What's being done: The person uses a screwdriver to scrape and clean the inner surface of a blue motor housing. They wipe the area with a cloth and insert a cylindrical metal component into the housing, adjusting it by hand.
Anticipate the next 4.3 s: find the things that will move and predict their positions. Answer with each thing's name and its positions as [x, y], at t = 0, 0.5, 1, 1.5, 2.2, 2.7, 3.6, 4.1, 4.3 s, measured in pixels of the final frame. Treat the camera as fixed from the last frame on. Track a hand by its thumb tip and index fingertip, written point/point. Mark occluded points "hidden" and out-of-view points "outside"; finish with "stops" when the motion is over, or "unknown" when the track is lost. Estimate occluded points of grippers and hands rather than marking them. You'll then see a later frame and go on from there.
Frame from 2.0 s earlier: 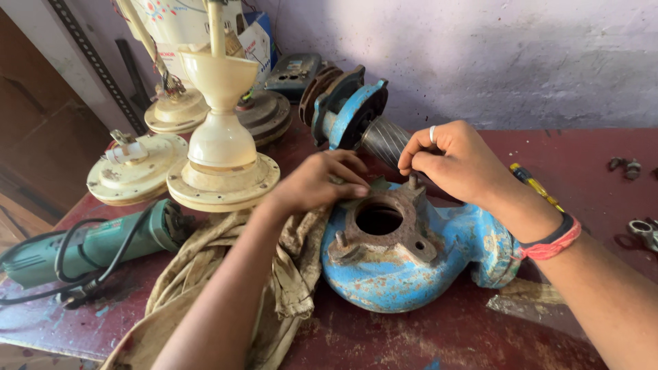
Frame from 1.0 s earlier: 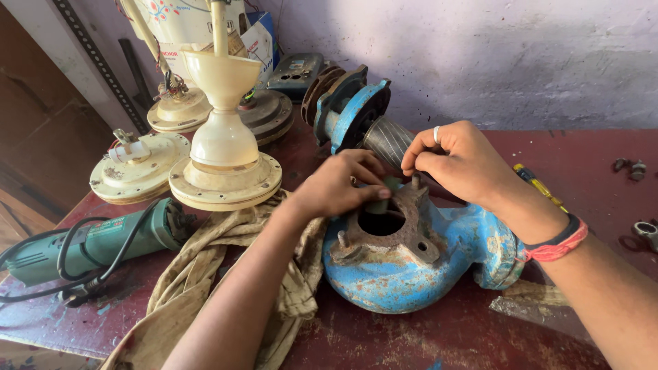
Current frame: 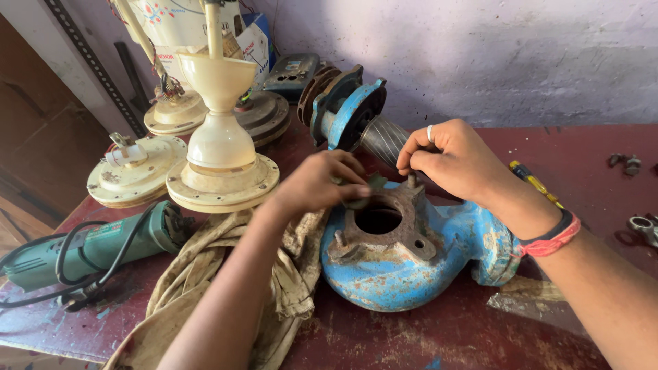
green sandpaper piece: [367, 194] [367, 198] [375, 196] [370, 196] [349, 189] [346, 199] [349, 195] [359, 192] [347, 193]
left hand: [371, 194]/[372, 183] [364, 205]/[362, 189] [374, 215]/[369, 198] [367, 206]/[364, 185] [359, 207]/[358, 189] [349, 197]/[345, 179] [353, 197]/[357, 184] stops

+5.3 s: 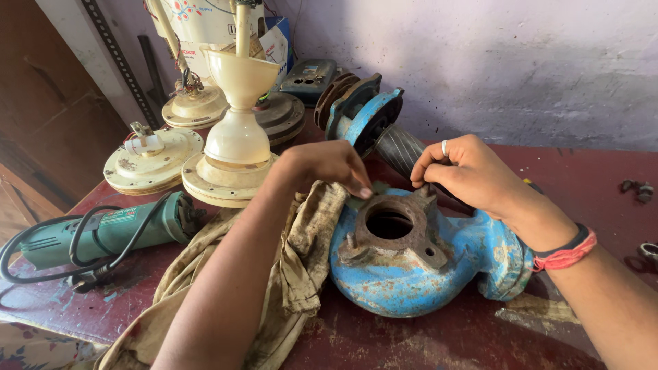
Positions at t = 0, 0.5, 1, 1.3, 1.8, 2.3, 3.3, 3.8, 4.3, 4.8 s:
green sandpaper piece: [368, 195] [347, 196] [360, 198] [351, 197] [373, 201] [393, 209] [377, 201] [373, 197] [394, 196] [402, 198]
left hand: [366, 199]/[367, 189] [362, 195]/[359, 188] [366, 199]/[366, 191] [366, 194]/[364, 187] [379, 200]/[373, 194] [388, 202]/[383, 195] [378, 200]/[380, 192] [379, 198]/[376, 192] [403, 201]/[387, 194] [420, 211]/[404, 192]

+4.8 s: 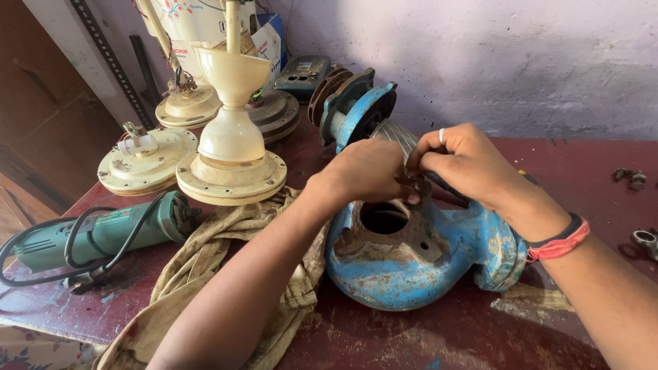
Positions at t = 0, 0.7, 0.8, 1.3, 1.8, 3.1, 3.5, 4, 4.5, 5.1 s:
green sandpaper piece: [397, 191] [411, 194] [415, 215] [412, 219] hidden [405, 255] [413, 260] [422, 266] [406, 256] [429, 274]
blue pump housing: [410, 249] [409, 251] [407, 251] [407, 251] [397, 247] [398, 245] [396, 244] [399, 245] [395, 245] [402, 245]
left hand: [415, 204]/[399, 185] [398, 250]/[410, 221] [407, 240]/[411, 209] [384, 148]/[379, 153] [369, 161]/[374, 167] [359, 171]/[374, 173] stops
right hand: [423, 162]/[411, 168] [420, 174]/[413, 173] [408, 188]/[401, 175] [400, 209]/[396, 193] [401, 213]/[398, 196] [366, 260]/[394, 217] [380, 257]/[394, 225] [388, 278]/[404, 239] [376, 266]/[392, 229] [396, 272]/[407, 240]

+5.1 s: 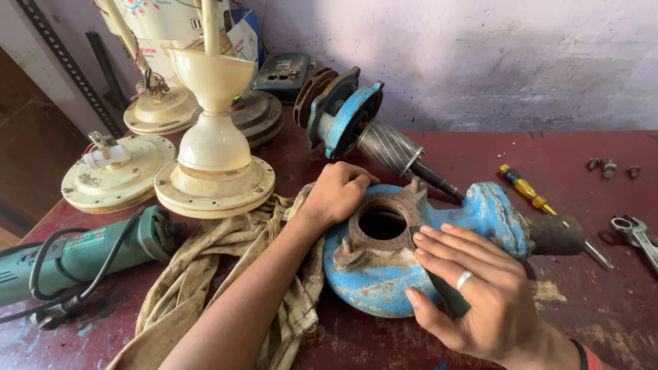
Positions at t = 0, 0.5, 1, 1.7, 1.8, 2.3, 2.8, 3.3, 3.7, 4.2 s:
green sandpaper piece: [444, 285] [424, 259] [433, 274] [437, 280] [423, 265] [453, 290] [424, 277] [391, 258] [425, 264] [422, 243]
right hand: [410, 284]/[417, 250] [396, 279]/[417, 231] [395, 280]/[411, 238] [402, 285]/[411, 241] [397, 291]/[414, 236] [425, 281]/[423, 254] [401, 283]/[406, 247] [389, 273]/[383, 241] [386, 239]/[390, 230] [422, 251]/[405, 220]

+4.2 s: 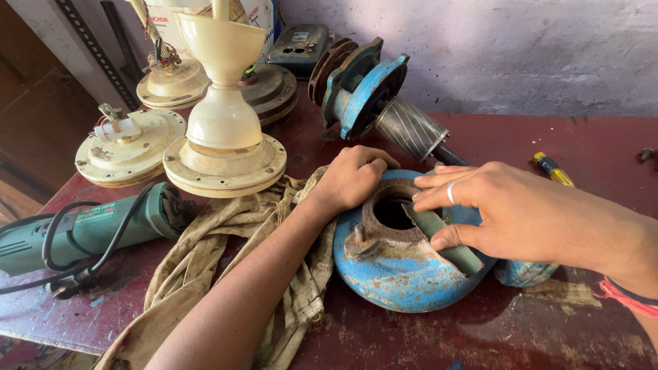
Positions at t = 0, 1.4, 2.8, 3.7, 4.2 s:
green sandpaper piece: [442, 236] [435, 249] [433, 249] [440, 237] [469, 263]
right hand: [442, 245]/[424, 210] [406, 244]/[400, 226] [422, 242]/[411, 234] [445, 275]/[460, 251] [469, 286]/[443, 228]

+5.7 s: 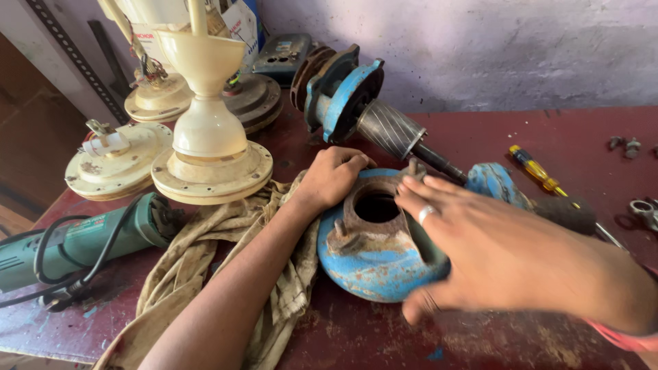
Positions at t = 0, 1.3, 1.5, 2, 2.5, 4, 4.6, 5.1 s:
green sandpaper piece: [426, 245] [431, 223] [445, 245] [431, 240] [447, 263] [395, 259] [371, 259] [345, 250]
left hand: [361, 159]/[368, 164] [380, 175]/[387, 166] [377, 170]/[384, 163] stops
right hand: [417, 310]/[410, 188] [426, 252]/[411, 205] [429, 259]/[412, 205] [419, 247]/[401, 208] [435, 267]/[398, 232] [371, 250]/[366, 229] [365, 241]/[361, 224] [336, 266]/[353, 226]

